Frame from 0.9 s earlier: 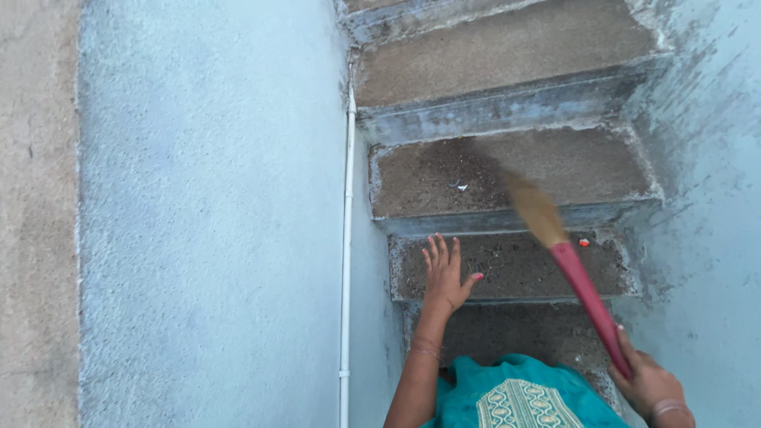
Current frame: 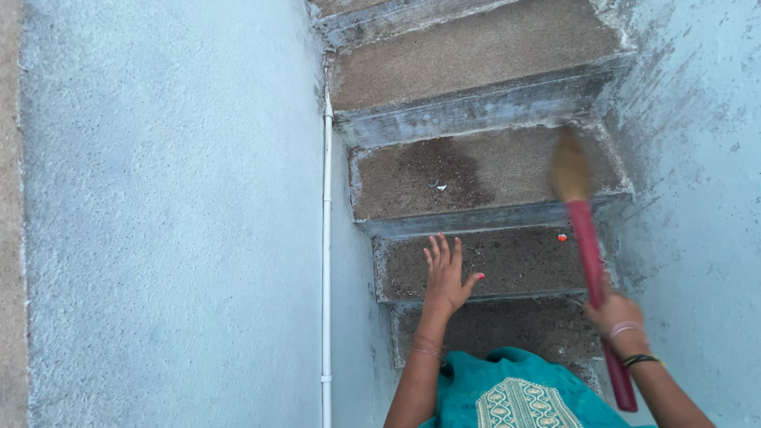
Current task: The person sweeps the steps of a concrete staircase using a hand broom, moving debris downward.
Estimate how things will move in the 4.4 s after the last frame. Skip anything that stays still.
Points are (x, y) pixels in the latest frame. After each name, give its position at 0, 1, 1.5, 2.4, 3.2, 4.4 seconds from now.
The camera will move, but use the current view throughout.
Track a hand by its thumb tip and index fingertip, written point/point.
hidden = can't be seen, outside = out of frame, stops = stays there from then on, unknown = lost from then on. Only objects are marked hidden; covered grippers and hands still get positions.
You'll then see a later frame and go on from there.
grass hand broom with red handle: (585, 238) (473, 240) (437, 250) (418, 236) (408, 228) (419, 270)
left hand: (483, 274)/(455, 239) (425, 286)/(394, 256) (393, 294)/(362, 266) (374, 282)/(356, 257) (398, 255)/(375, 228) (405, 266)/(377, 241)
right hand: (585, 303)/(608, 265) (500, 292)/(498, 252) (463, 310)/(459, 270) (441, 279)/(439, 242) (423, 265)/(425, 247) (440, 289)/(439, 292)

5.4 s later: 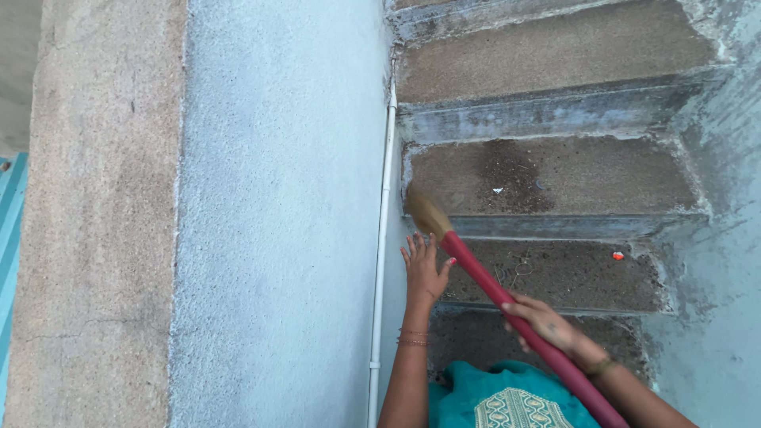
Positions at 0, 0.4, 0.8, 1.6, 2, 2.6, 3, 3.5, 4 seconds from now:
grass hand broom with red handle: (485, 281) (577, 286) (494, 253) (507, 234) (476, 233) (485, 260) (552, 254) (543, 237) (484, 246)
pile of dark dirt: (509, 176) (516, 168) (531, 175) (531, 175) (531, 175) (531, 175) (559, 162) (551, 169) (551, 169)
small white and yellow scrap: (498, 190) (529, 184) (549, 192) stops
left hand: (453, 260)/(430, 235) (452, 260)/(428, 236) (468, 257)/(444, 229) (446, 274)/(420, 249) (457, 269)/(431, 242) (473, 265)/(448, 237) (470, 265)/(445, 237) (461, 266)/(436, 241) (440, 270)/(413, 247)
right hand: (513, 307)/(513, 297) (604, 335)/(602, 322) (510, 270)/(508, 265) (508, 251)/(507, 244) (485, 247)/(484, 247) (503, 272)/(500, 268) (556, 283)/(551, 275) (542, 254)/(536, 255) (479, 260)/(480, 248)

